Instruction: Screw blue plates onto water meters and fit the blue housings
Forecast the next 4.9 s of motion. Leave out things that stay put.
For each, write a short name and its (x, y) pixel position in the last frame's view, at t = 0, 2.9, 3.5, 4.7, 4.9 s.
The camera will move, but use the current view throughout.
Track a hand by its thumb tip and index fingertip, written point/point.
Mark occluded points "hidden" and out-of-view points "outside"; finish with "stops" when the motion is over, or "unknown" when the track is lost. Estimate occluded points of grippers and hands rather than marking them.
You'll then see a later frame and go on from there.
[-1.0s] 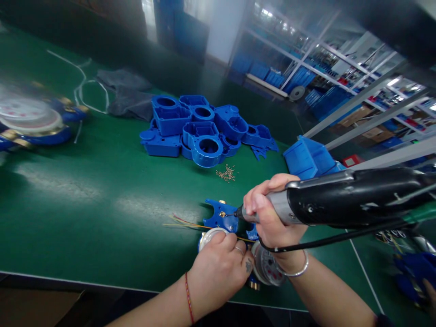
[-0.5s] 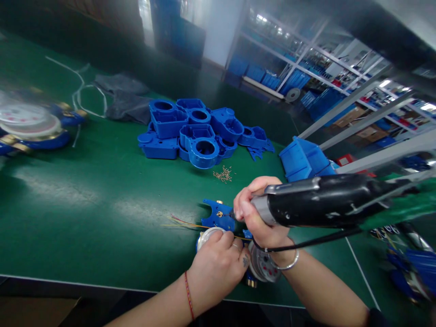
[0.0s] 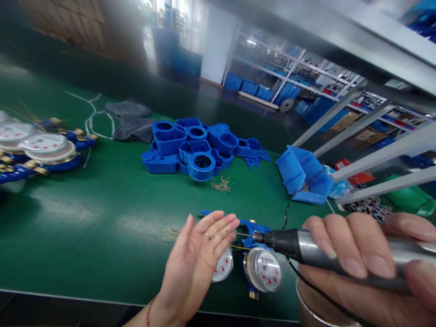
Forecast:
electric screwdriver: (347, 252) (342, 242) (294, 194) (265, 184) (263, 182)
water meter with white dial: (221, 262) (216, 252) (211, 249) (213, 248) (214, 247)
left hand: (191, 210)/(219, 212) (251, 290)/(251, 294) (242, 268)/(247, 266) (236, 260)/(238, 257) (236, 261)/(238, 256)
right hand: (413, 258)/(416, 231) (394, 245)/(390, 220) (246, 197)/(255, 187) (221, 195)/(230, 182) (223, 193)/(233, 187)

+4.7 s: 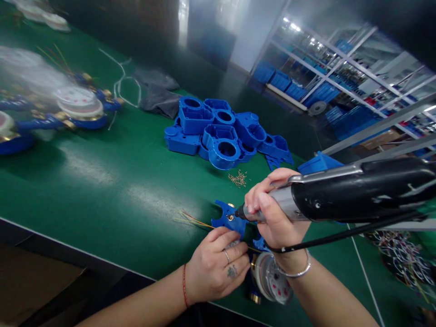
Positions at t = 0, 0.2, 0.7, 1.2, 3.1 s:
electric screwdriver: (334, 194) (330, 190) (336, 198) (332, 198) (313, 203)
right hand: (259, 193)/(274, 179) (262, 191)/(276, 186) (259, 194)/(275, 183) (258, 193)/(271, 184) (253, 279)/(279, 254)

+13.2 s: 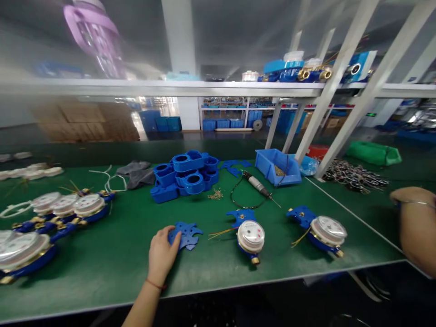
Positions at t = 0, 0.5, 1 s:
flat blue plate: hidden (279, 257) (200, 259)
left hand: (178, 233)/(174, 231) (217, 263)/(219, 248) (190, 251)/(190, 249)

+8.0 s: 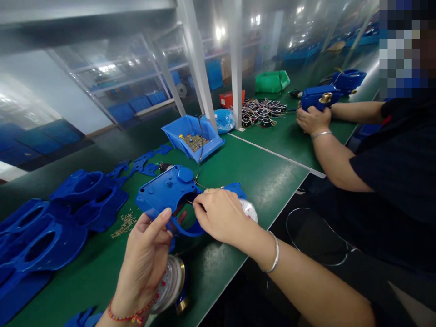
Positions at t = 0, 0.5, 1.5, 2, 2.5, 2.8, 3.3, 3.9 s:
water meter with white dial: (245, 210) (245, 210) (245, 210) (245, 210) (245, 210) (245, 210) (245, 210) (235, 212)
blue plastic meter housing: (170, 198) (174, 199) (212, 216) (216, 213) (217, 205) (230, 204) (234, 205) (233, 208)
left hand: (176, 206)/(169, 207) (178, 208)/(171, 208) (221, 248)/(221, 227) (205, 200)/(210, 194) (206, 187)/(204, 196) (205, 187)/(204, 196) (206, 185)/(206, 192) (217, 223)/(216, 188)
right hand: (198, 203)/(199, 211) (198, 201)/(199, 206) (217, 177)/(208, 187) (220, 171)/(205, 188) (229, 158)/(219, 175) (231, 175)/(232, 164) (233, 180)/(230, 179) (233, 178)/(227, 177)

